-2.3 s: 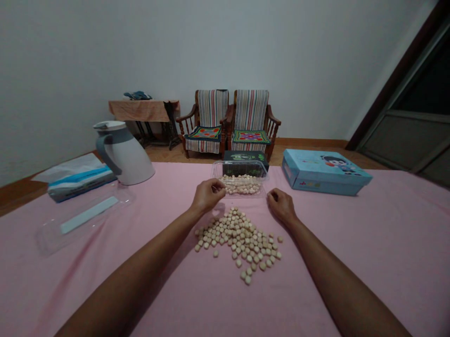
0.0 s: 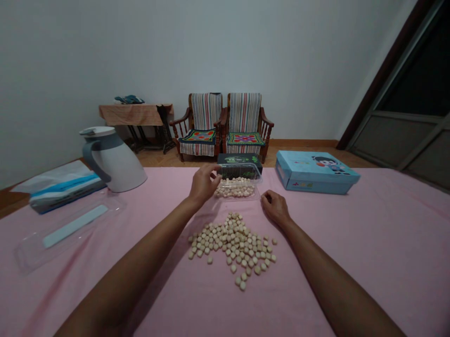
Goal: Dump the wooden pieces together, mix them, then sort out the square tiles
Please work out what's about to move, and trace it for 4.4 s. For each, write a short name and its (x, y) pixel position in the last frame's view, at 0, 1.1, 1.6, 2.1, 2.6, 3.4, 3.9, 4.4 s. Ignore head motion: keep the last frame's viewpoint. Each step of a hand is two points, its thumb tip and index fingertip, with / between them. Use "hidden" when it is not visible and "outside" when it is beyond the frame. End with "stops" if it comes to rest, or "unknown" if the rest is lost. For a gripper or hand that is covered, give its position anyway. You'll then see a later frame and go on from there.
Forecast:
small beige wooden piece: hidden hidden (231, 215) (227, 184) hidden hidden hidden hidden
small beige wooden piece: hidden hidden hidden hidden hidden (227, 223) (225, 180) hidden
left hand: (220, 176)/(222, 170) (224, 198)/(228, 197) (229, 218)/(233, 214) (226, 186)/(229, 183) (228, 216)/(233, 216) (222, 224)/(230, 224) (223, 182)/(228, 176) (216, 226)/(222, 224)

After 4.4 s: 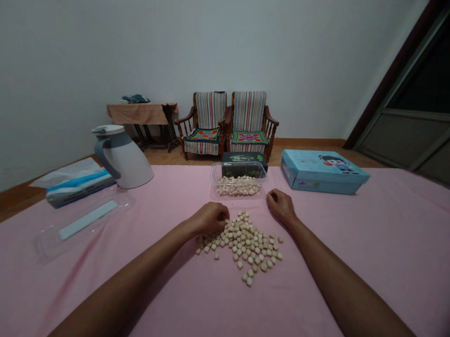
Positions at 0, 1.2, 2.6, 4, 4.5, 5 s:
small beige wooden piece: hidden hidden hidden hidden (227, 227) (224, 177)
left hand: (222, 223)/(228, 221) (213, 223)/(218, 222) (219, 210)/(224, 210) (223, 187)/(227, 183) (225, 229)/(227, 228) (223, 177)/(224, 172)

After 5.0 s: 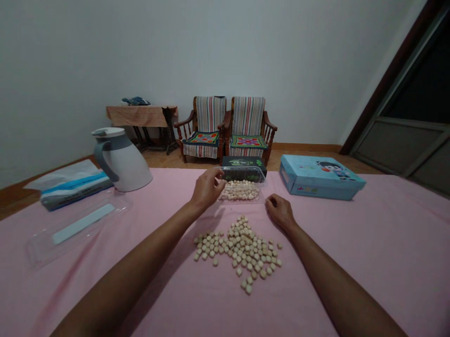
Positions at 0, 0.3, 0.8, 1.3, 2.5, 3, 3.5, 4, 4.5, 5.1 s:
bunch of small beige wooden pieces: (210, 246) (210, 246) (210, 246) (210, 246) (210, 246) (210, 246) (219, 248) (241, 237) (235, 239) (235, 239)
left hand: (223, 181)/(224, 176) (213, 230)/(219, 228) (219, 230)/(220, 229) (218, 216)/(220, 216) (212, 236)/(218, 234) (225, 190)/(224, 186) (217, 259)/(212, 231) (245, 229)/(240, 212) (225, 218)/(225, 207) (222, 223)/(223, 216)
right hand: (268, 201)/(268, 205) (268, 200)/(268, 205) (268, 201)/(268, 205) (268, 201)/(268, 205) (268, 200)/(268, 204) (269, 201)/(268, 205) (268, 201)/(268, 205) (263, 205)/(260, 205) (261, 218)/(256, 218) (249, 215)/(244, 215)

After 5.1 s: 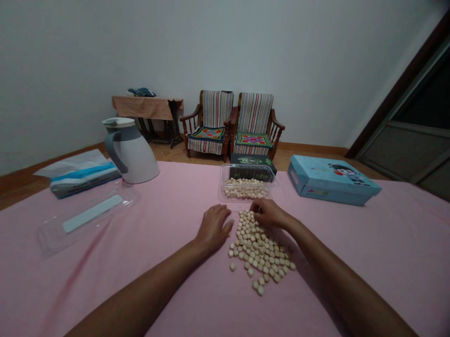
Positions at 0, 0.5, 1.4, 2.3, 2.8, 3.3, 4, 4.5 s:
small beige wooden piece: hidden hidden hidden (245, 215) (262, 174) hidden hidden hidden
small beige wooden piece: hidden hidden hidden hidden hidden hidden (262, 219) (265, 183)
left hand: (231, 221)/(232, 214) (228, 212)/(230, 214) (228, 214)/(230, 216) stops
right hand: (259, 215)/(253, 214) (262, 202)/(259, 201) (262, 205)/(260, 206) (251, 216)/(244, 215) (265, 177)/(262, 173) (255, 215)/(249, 215) (267, 218)/(264, 217) (270, 186)/(265, 181)

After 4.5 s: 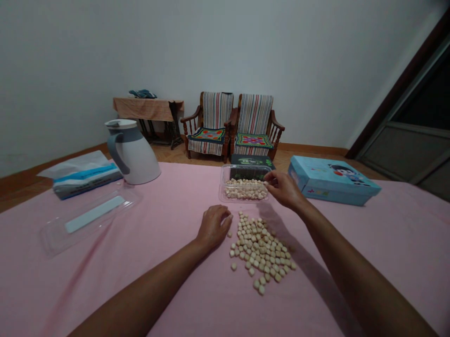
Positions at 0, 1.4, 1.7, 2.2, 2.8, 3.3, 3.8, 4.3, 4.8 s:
small beige wooden piece: hidden (264, 221) (266, 194) hidden hidden hidden hidden hidden hidden
small beige wooden piece: hidden hidden hidden hidden (241, 217) (242, 200) hidden hidden hidden
left hand: (230, 217)/(231, 216) (230, 217)/(231, 217) (230, 217)/(231, 216) (228, 219)/(231, 216) (239, 218)/(242, 219) (239, 200)/(243, 200) (244, 203)/(246, 202) (243, 175)/(247, 168) (240, 219)/(244, 220)
right hand: (271, 187)/(265, 182) (271, 227)/(262, 225) (271, 200)/(265, 197) (281, 204)/(278, 205) stops

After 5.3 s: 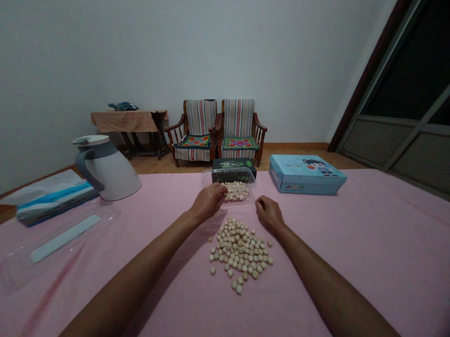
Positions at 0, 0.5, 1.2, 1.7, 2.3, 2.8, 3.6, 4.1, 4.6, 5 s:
small beige wooden piece: hidden hidden hidden hidden (234, 221) (223, 181) hidden hidden hidden hidden
small beige wooden piece: hidden hidden hidden hidden hidden hidden hidden hidden (227, 229) (227, 197)
left hand: (223, 196)/(229, 194) (226, 211)/(230, 212) (227, 226)/(230, 226) (226, 221)/(228, 219) (231, 221)/(236, 221) (221, 185)/(224, 179) (225, 210)/(228, 210) (218, 230)/(224, 229) (221, 228)/(225, 228) (224, 199)/(228, 199)

